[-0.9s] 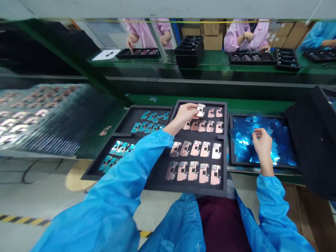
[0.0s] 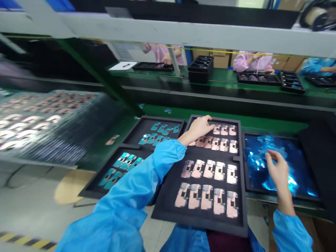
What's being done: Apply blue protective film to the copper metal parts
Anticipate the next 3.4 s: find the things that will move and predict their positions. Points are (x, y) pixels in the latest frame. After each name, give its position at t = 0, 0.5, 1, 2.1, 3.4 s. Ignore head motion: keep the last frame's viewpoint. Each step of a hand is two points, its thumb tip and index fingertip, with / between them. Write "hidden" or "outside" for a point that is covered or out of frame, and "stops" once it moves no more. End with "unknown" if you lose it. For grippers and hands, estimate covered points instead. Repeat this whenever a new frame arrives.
copper metal part: (168, 111) (169, 109) (169, 106) (249, 208) (211, 127)
blue protective film piece: (168, 111) (169, 109) (169, 106) (249, 204) (273, 156)
left hand: (211, 126)/(209, 120) (174, 112)/(175, 108) (173, 106)/(170, 107) (233, 186)/(234, 183) (209, 127)/(205, 123)

